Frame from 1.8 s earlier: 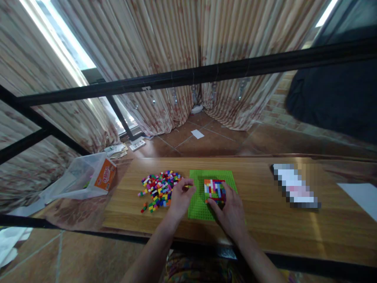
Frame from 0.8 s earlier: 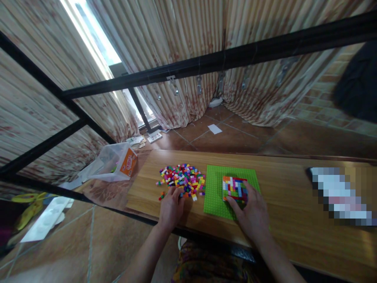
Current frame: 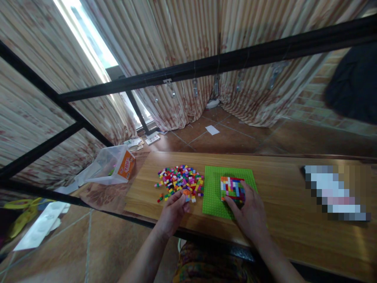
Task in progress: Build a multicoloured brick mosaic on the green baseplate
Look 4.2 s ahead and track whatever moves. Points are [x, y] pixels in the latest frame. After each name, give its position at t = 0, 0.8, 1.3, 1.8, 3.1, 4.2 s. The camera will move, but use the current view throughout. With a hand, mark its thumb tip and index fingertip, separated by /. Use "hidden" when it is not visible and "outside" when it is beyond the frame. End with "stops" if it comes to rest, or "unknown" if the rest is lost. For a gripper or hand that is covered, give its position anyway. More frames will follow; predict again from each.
orange square brick: [186, 193] [188, 202] [185, 204] [185, 204] [186, 200] [186, 200]
small red brick: [158, 200] [158, 200] [158, 200] [158, 200] [158, 200] [221, 180]
left hand: [187, 197]/[187, 197] [189, 204]/[188, 199] [185, 207]/[187, 203] [187, 206]/[189, 204] [162, 201]/[162, 199] [222, 183]/[223, 183]

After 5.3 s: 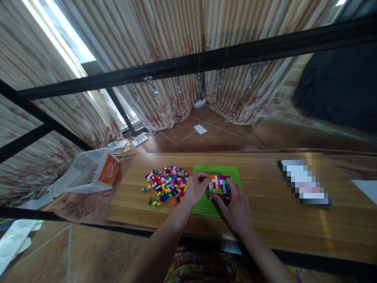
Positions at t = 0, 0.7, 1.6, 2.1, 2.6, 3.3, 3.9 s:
small orange brick: [150, 200] [150, 200] [147, 202] [169, 198] [211, 186] stops
left hand: [208, 180]/[209, 178] [206, 184]/[207, 181] [147, 202]/[153, 201] [173, 200]/[175, 199] [211, 187]/[215, 187] stops

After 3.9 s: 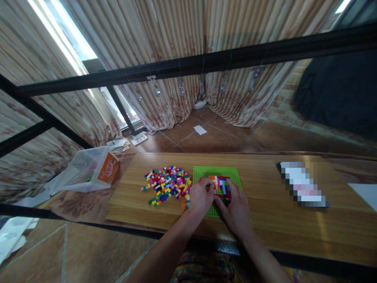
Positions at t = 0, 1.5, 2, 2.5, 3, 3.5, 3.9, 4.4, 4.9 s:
small green brick: [150, 204] [150, 204] [150, 203] [149, 203] [184, 192] [203, 184] [211, 183] hidden hidden
left hand: [211, 186]/[214, 189] [210, 183]/[214, 186] [151, 206]/[153, 204] [150, 203]/[152, 203] [186, 194]/[185, 192] [204, 186]/[206, 184] [210, 185]/[215, 185] [210, 186]/[213, 184] [211, 184]/[213, 180]

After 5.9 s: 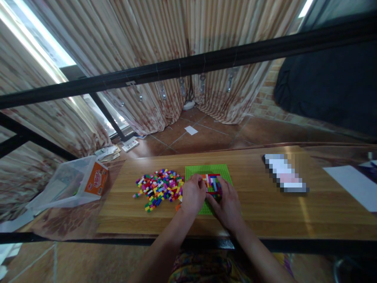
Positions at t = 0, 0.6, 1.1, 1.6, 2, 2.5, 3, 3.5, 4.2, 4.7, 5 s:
left hand: [201, 182]/[204, 183] [202, 181]/[204, 182] [200, 183]/[202, 181] [201, 182]/[202, 180] [201, 182]/[202, 180] [175, 210]/[176, 205] [181, 211]/[182, 210] [186, 217]/[185, 217] [184, 217]/[184, 219] [181, 220]/[181, 221] [171, 213]/[171, 212]
right hand: [207, 194]/[217, 177] [208, 195]/[217, 177] [207, 194]/[218, 177] [207, 194]/[218, 177] [207, 194]/[218, 177] [207, 195]/[218, 177] [211, 193]/[220, 178] [185, 212]/[183, 214] [182, 213]/[181, 211] [183, 210]/[181, 217] [176, 208]/[173, 205]

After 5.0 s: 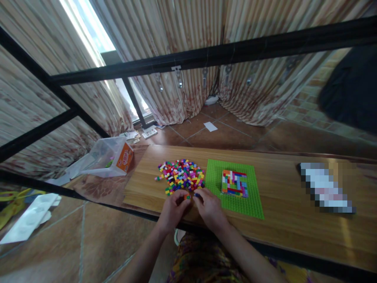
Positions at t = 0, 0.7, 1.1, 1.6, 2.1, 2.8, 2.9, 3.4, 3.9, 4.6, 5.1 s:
small purple brick: hidden hidden hidden hidden hidden [188, 187] [188, 187] [215, 207] [226, 204] [225, 182] [225, 181]
left hand: [190, 200]/[190, 199] [180, 197]/[184, 190] [182, 197]/[186, 196] [185, 195]/[189, 191] [189, 193]/[192, 188] [189, 189]/[189, 191] [188, 189]/[189, 192] [213, 209]/[215, 212] [228, 208]/[230, 210] [225, 182]/[229, 185] [225, 183]/[228, 185]
right hand: [195, 196]/[192, 193] [204, 206]/[200, 199] [220, 208]/[216, 201] [219, 214]/[215, 208] [219, 215]/[215, 209] [219, 215]/[215, 208] [219, 216]/[215, 208] [221, 211]/[218, 203] [230, 204]/[227, 201] [273, 210]/[267, 208] [274, 207]/[268, 206]

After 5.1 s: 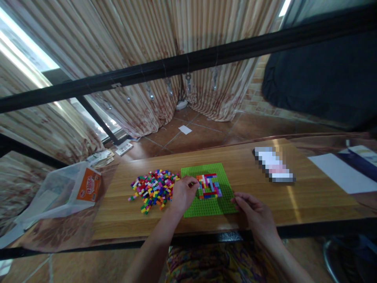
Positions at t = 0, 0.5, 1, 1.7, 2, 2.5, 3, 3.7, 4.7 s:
light blue square brick: [173, 202] [173, 202] [173, 202] [173, 202] [173, 202] [173, 202] [173, 202] [173, 203] [203, 185]
left hand: [198, 185]/[200, 186] [198, 182]/[197, 185] [196, 181]/[197, 183] [196, 181]/[198, 185] [191, 186]/[194, 190] [170, 206]/[172, 204] [167, 205]/[168, 201] [173, 206]/[174, 201] [201, 188]/[205, 188]
right hand: [236, 197]/[235, 196] [227, 189]/[225, 187] [221, 180]/[220, 173] [216, 183]/[216, 174] [221, 183]/[218, 175] [220, 182]/[216, 176] [220, 183]/[216, 176] stops

